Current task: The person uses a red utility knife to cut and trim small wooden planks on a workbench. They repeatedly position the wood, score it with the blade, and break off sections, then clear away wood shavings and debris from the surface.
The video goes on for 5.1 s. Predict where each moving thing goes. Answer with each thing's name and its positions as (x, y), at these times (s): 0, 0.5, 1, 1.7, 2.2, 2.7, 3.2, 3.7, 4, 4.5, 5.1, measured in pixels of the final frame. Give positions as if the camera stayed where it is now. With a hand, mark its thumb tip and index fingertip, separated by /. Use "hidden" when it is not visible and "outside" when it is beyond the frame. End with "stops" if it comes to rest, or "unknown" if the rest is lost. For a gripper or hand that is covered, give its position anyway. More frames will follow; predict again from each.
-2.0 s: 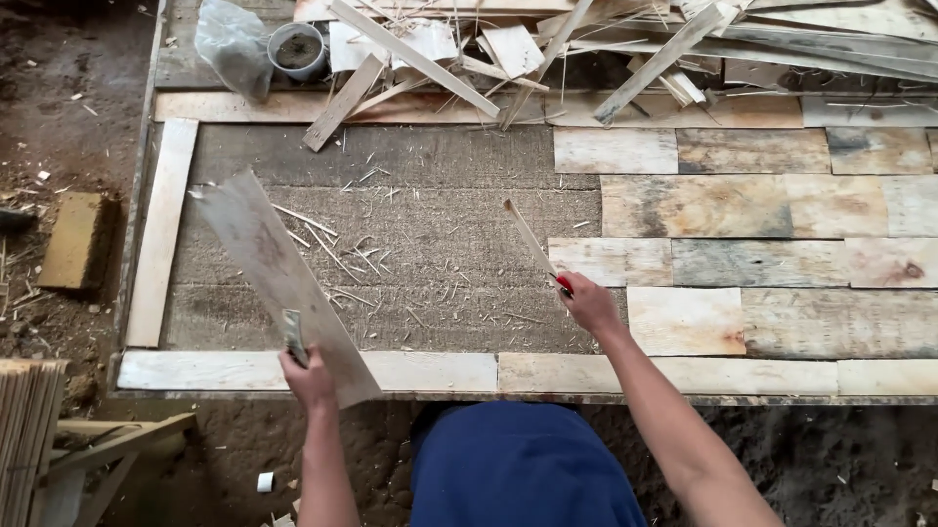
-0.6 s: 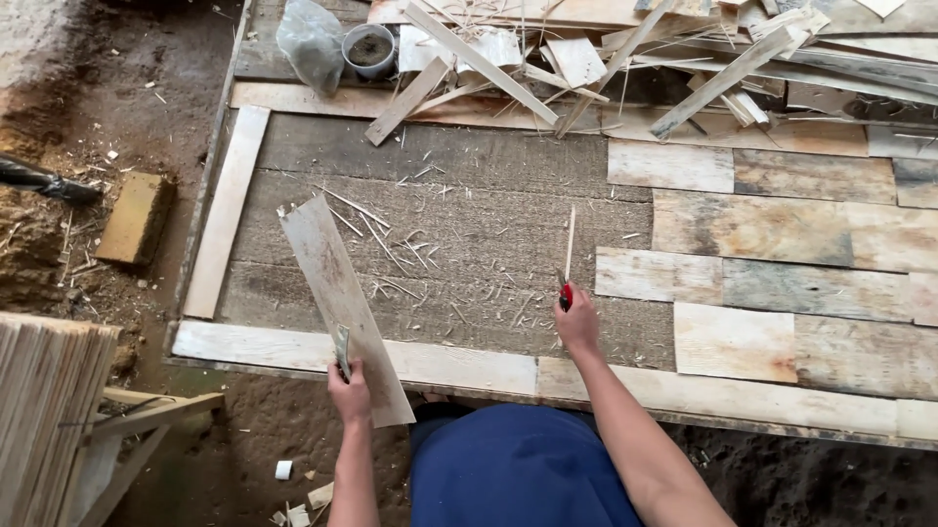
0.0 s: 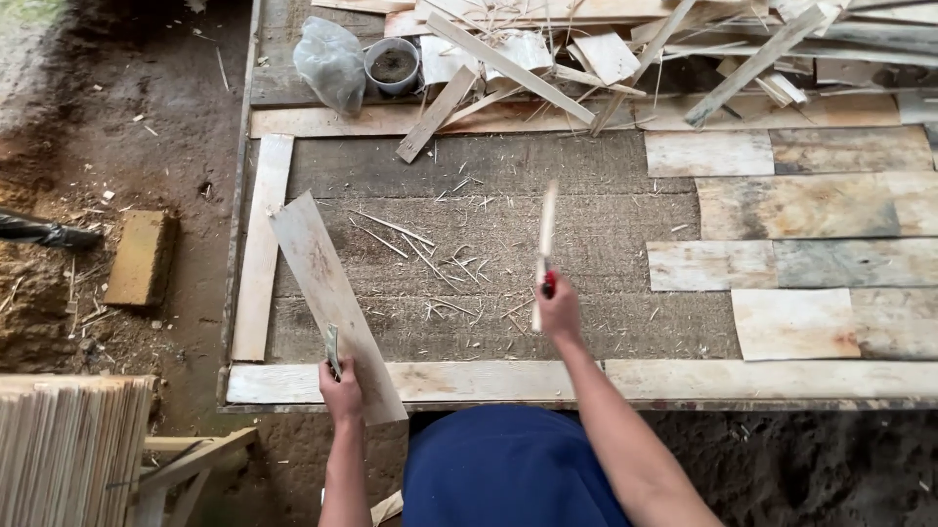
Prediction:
red utility knife: (550, 284) (531, 289) (555, 285) (511, 262) (447, 256) (529, 228) (439, 246) (453, 283) (411, 285) (547, 280) (553, 301)
wide pale wooden plank: (337, 307) (329, 298) (318, 293) (309, 286) (311, 279) (315, 277) (322, 278) (329, 275) (318, 289) (376, 276) (514, 271)
narrow wooden strip: (544, 256) (535, 259) (557, 261) (512, 238) (446, 223) (533, 206) (429, 210) (453, 250) (407, 253) (525, 256) (525, 256)
small greenish-gray wood offcut: (333, 353) (320, 342) (308, 331) (301, 323) (302, 316) (305, 312) (311, 312) (316, 312) (307, 325) (361, 308) (478, 294)
bunch of thin wood splinters: (418, 249) (418, 249) (418, 249) (418, 249) (418, 249) (418, 249) (418, 249) (418, 249) (393, 246) (398, 255) (398, 255)
left hand: (347, 358)/(344, 363) (331, 351)/(326, 354) (316, 336)/(314, 346) (307, 328)/(307, 337) (307, 317)/(308, 326) (310, 315)/(311, 321) (317, 315)/(316, 324) (319, 315)/(319, 323) (308, 329)/(308, 335) (364, 321)/(359, 315) (480, 309)/(484, 303)
right hand: (536, 286)/(539, 275) (516, 295)/(524, 282) (540, 284)/(542, 284) (495, 260)/(495, 255) (435, 258)/(437, 239) (513, 229)/(520, 220) (428, 246)/(424, 235) (441, 285)/(446, 262) (396, 293)/(401, 269) (522, 276)/(537, 281) (529, 291)/(540, 293)

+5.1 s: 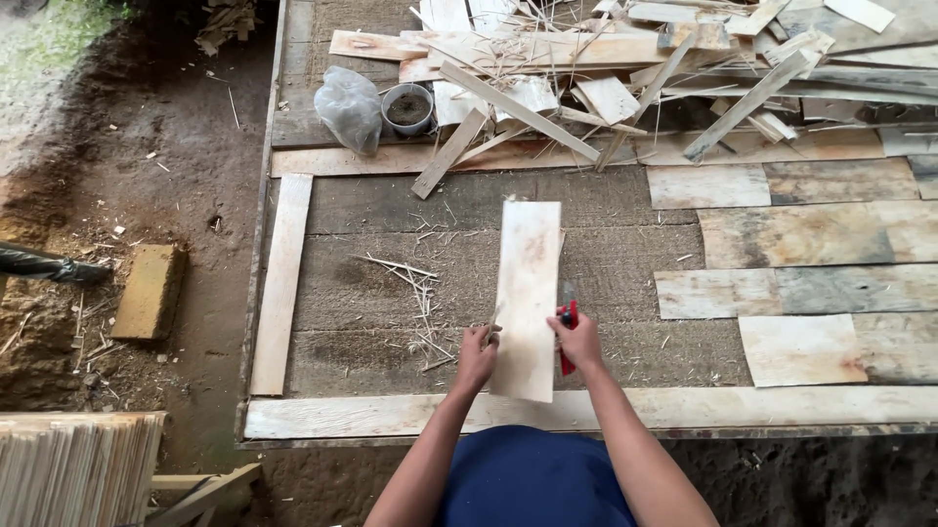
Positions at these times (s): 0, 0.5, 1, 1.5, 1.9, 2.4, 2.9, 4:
red utility knife: (567, 329) (624, 323) (614, 319) (586, 305) (591, 312) stops
wide pale wooden plank: (528, 300) (592, 289) (597, 280) stops
small greenish-gray wood offcut: (492, 324) (515, 335) (542, 309) stops
bunch of thin wood splinters: (416, 288) (416, 288) (416, 288) (416, 288) (416, 288) (395, 261) (399, 262) (385, 254)
left hand: (497, 339)/(501, 333) (530, 342)/(513, 332) (505, 343)/(504, 336) (396, 392)/(393, 379) (355, 348)/(345, 331) (342, 317)/(330, 302) stops
right hand: (545, 320)/(555, 322) (613, 314)/(618, 314) (604, 315)/(607, 312) (581, 310)/(593, 289) (430, 369)/(428, 334) (401, 304)/(398, 280) (415, 222)/(424, 206) (386, 270)/(374, 266)

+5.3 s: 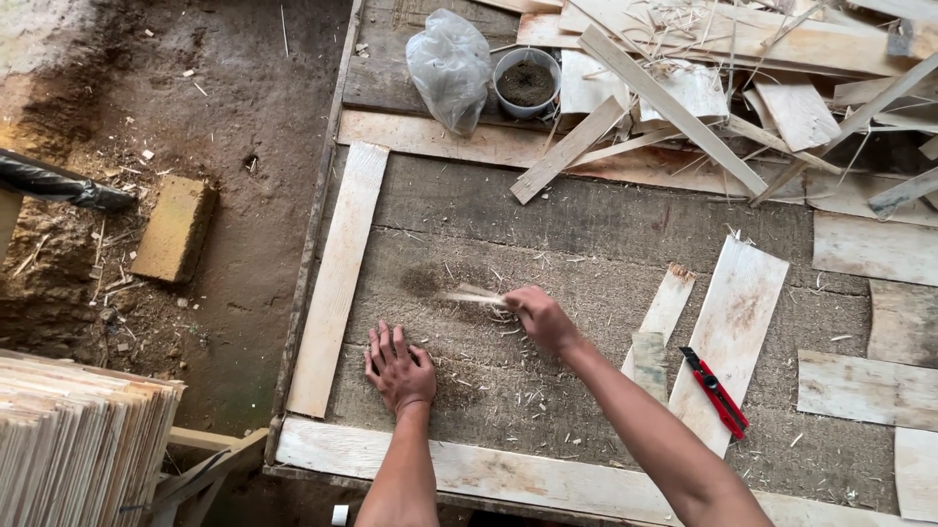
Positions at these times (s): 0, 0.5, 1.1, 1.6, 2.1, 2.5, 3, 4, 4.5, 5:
bunch of thin wood splinters: (481, 297) (604, 79) hidden hidden hidden hidden hidden hidden hidden hidden
right hand: (511, 308)/(500, 302) (605, 98)/(603, 107) (446, 271)/(437, 252) (448, 284)/(450, 281) (468, 263)/(464, 257) (460, 279)/(459, 273) (469, 263)/(470, 262) (535, 265)/(538, 244) (548, 280)/(548, 258) (490, 310)/(483, 286)

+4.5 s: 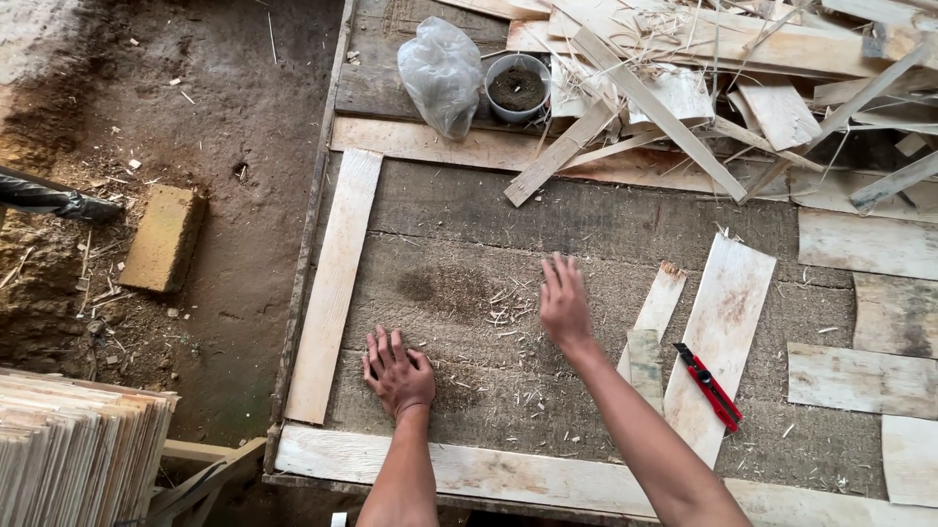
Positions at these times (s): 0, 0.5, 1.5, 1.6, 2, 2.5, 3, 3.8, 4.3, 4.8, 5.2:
left hand: (411, 354)/(396, 330) (411, 354)/(396, 330) (411, 355)/(395, 331) (411, 355)/(395, 331) (409, 354)/(394, 330) (407, 354)/(393, 331) (404, 354)/(389, 332) (340, 356)/(310, 337) (337, 360)/(306, 335) stops
right hand: (543, 284)/(542, 263) (487, 315)/(479, 291) (510, 322)/(508, 322) (525, 279)/(520, 281) (517, 311)/(509, 290) (525, 355)/(514, 343) (525, 332)/(516, 324) (518, 398)/(552, 349) (515, 413)/(546, 358) stops

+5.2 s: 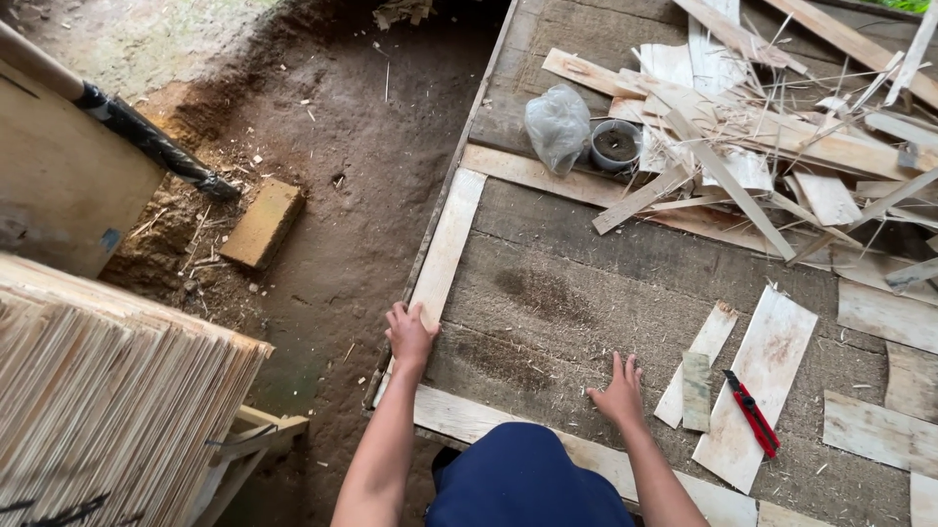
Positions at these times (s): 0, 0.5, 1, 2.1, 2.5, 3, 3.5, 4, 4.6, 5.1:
red utility knife: (752, 413) (752, 413) (752, 413) (752, 413) (752, 413) (771, 409) (785, 411) (804, 408) (836, 420) (818, 420)
wide pale wooden plank: (755, 389) (755, 389) (755, 389) (755, 389) (755, 389) (755, 389) (755, 389) (768, 386) (732, 365) (698, 382)
narrow wooden strip: (695, 365) (695, 365) (695, 365) (695, 365) (695, 365) (697, 360) (692, 350) (723, 342) (696, 315) (697, 343)
small greenish-gray wood offcut: (696, 391) (696, 391) (696, 391) (650, 386) (779, 163) stops
left hand: (437, 327)/(419, 305) (426, 367)/(404, 330) (427, 369)/(404, 331) (585, 417)/(577, 368) (588, 416)/(575, 368) (705, 418)/(685, 382) (689, 407)/(683, 391) (735, 405)/(728, 386) (676, 373)/(684, 351) (647, 348)/(668, 342)
right hand: (584, 394)/(615, 352) (584, 391)/(615, 351) (623, 390)/(623, 382) (721, 404)/(718, 399) (811, 372)/(805, 368) (773, 432)/(777, 429) (772, 426)/(780, 430) (795, 413)/(794, 419) (839, 412)/(830, 424) (825, 412)/(812, 423)

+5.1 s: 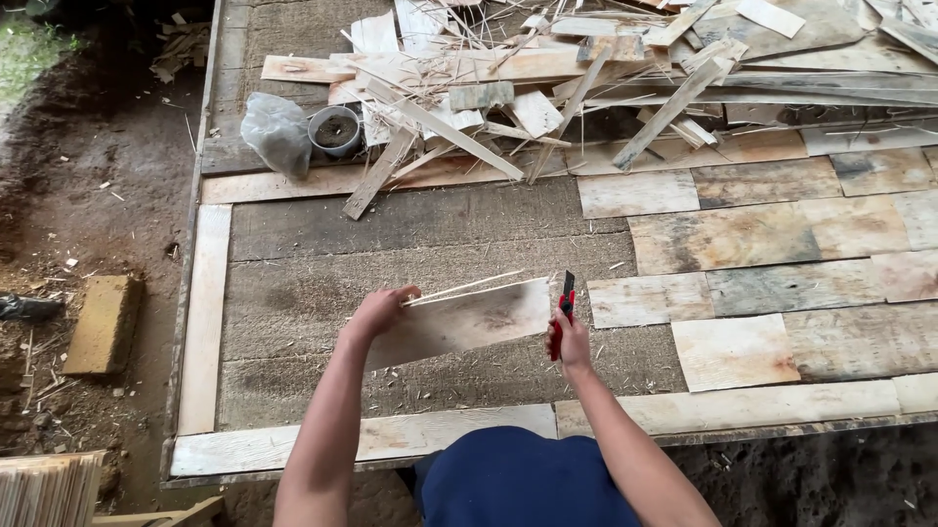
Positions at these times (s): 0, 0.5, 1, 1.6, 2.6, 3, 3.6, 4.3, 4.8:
red utility knife: (561, 316) (546, 316) (487, 349) (499, 337) (482, 356) (476, 359) (471, 354) (485, 335) (452, 314)
narrow wooden strip: (462, 287) (410, 253) (441, 316) (428, 327) (451, 333) (443, 331) stops
left hand: (397, 313)/(416, 299) (421, 310)/(410, 294) (457, 347)/(446, 342) (451, 351)/(442, 364) (447, 326)/(437, 321) (445, 339)/(432, 306) (444, 352)/(439, 313) stops
right hand: (555, 309)/(552, 322) (538, 312)/(535, 319) (465, 360)/(471, 357) (485, 355)/(487, 346) (465, 370)/(469, 366) (458, 370)/(462, 367) (459, 368)/(461, 367) (476, 344)/(477, 349) (439, 326)/(452, 333)

